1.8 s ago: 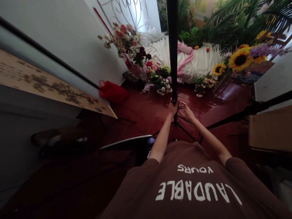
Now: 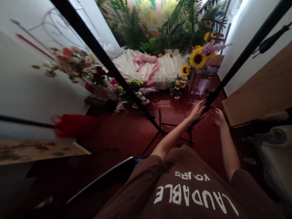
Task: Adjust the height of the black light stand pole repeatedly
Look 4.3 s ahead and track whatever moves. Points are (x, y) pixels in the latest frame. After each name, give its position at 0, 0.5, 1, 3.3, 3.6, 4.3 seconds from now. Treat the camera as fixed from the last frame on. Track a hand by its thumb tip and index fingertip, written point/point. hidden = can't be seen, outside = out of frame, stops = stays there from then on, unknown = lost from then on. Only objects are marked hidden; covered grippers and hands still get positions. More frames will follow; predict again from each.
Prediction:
black light stand pole: (212, 97) (215, 95) (214, 96) (224, 81) stops
left hand: (205, 107)/(204, 101) (211, 105)/(210, 104) (211, 105)/(209, 104) (147, 116)/(146, 115) (149, 113)/(149, 114) (149, 113)/(149, 113)
right hand: (214, 108)/(213, 112) (213, 109)/(215, 107) (214, 107)/(212, 109) (180, 119)/(181, 120) (158, 117)/(158, 121) (155, 119)/(155, 119)

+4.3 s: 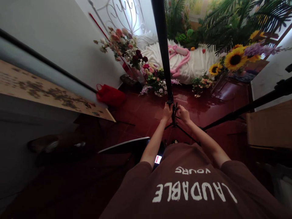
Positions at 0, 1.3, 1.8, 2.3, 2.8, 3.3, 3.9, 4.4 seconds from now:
black light stand pole: (169, 90) (167, 76) (168, 76) (167, 80) stops
black light stand pole: (276, 94) (276, 94) (276, 94) (276, 94) (276, 94) (285, 86) (275, 91) (285, 92)
left hand: (172, 104)/(172, 104) (169, 88)/(169, 85) (169, 89)/(169, 85) (188, 112)/(181, 105) (228, 114)/(228, 107) (240, 114)/(240, 112) stops

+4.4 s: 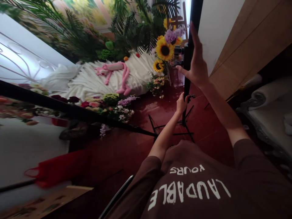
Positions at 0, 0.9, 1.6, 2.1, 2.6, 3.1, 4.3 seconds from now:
black light stand pole: (94, 117) (94, 117) (94, 117) (94, 117) (94, 117) (87, 113) (85, 115)
black light stand pole: (188, 64) (187, 85) stops
right hand: (176, 65)/(188, 30) (186, 95)/(185, 83) (192, 93)/(193, 91) (191, 93)/(192, 94) (185, 112)/(184, 112) (157, 123)/(156, 125) (116, 128)/(112, 116)

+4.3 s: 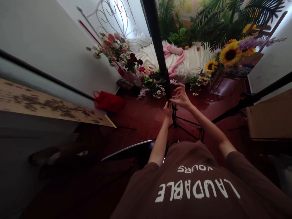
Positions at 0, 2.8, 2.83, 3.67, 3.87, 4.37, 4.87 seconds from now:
black light stand pole: (165, 79) (168, 93) (168, 93) (166, 93) stops
left hand: (171, 102)/(172, 103) (173, 103)/(172, 103) (173, 103)/(172, 103) (196, 122)/(196, 121) (218, 116)/(218, 112) (240, 110)/(240, 107) (240, 110)/(240, 106)
right hand: (170, 100)/(173, 89) (175, 109)/(176, 107) (175, 109)/(176, 107) (229, 119)/(228, 116) (245, 114)/(240, 114) (243, 113)/(243, 112) (240, 114)/(242, 113)

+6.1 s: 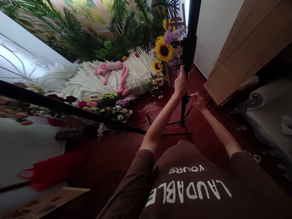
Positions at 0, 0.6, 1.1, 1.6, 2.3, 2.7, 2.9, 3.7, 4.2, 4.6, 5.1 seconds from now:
black light stand pole: (112, 123) (112, 123) (112, 123) (112, 123) (108, 117) (108, 117) (107, 118) (97, 116) (80, 111) (85, 109) (78, 113)
left hand: (190, 71)/(186, 67) (189, 71)/(186, 68) (178, 102)/(179, 102) (137, 131)/(134, 132) (125, 127)/(126, 126) (126, 127)/(126, 126) (126, 126)/(125, 126) (109, 117)/(115, 122) (93, 111)/(102, 116) unknown
right hand: (190, 96)/(191, 96) (190, 94)/(190, 93) (193, 96)/(190, 99) (182, 113)/(179, 114) (137, 127)/(136, 131) (133, 129)/(133, 129) (135, 130)/(135, 127) (133, 127)/(136, 131) (134, 129)/(136, 128) (132, 129)/(130, 131) (156, 124)/(154, 123)

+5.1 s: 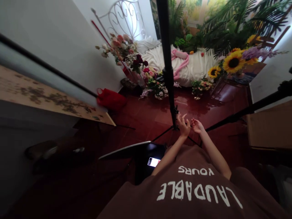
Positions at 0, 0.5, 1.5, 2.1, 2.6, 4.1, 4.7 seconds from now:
black light stand pole: (278, 96) (278, 96) (288, 87) (286, 88) (290, 91) (253, 110) (254, 110)
left hand: (187, 118)/(186, 114) (227, 117)/(228, 114) (240, 117)/(239, 114) (240, 117)/(238, 114) (239, 118)/(238, 114) (239, 118)/(236, 114) (209, 126)/(207, 127)
right hand: (194, 120)/(194, 118) (242, 122)/(240, 122) (243, 121)/(245, 121) (255, 122)/(258, 114) (272, 89)/(287, 70) (246, 119)/(252, 115) (245, 124)/(247, 125)

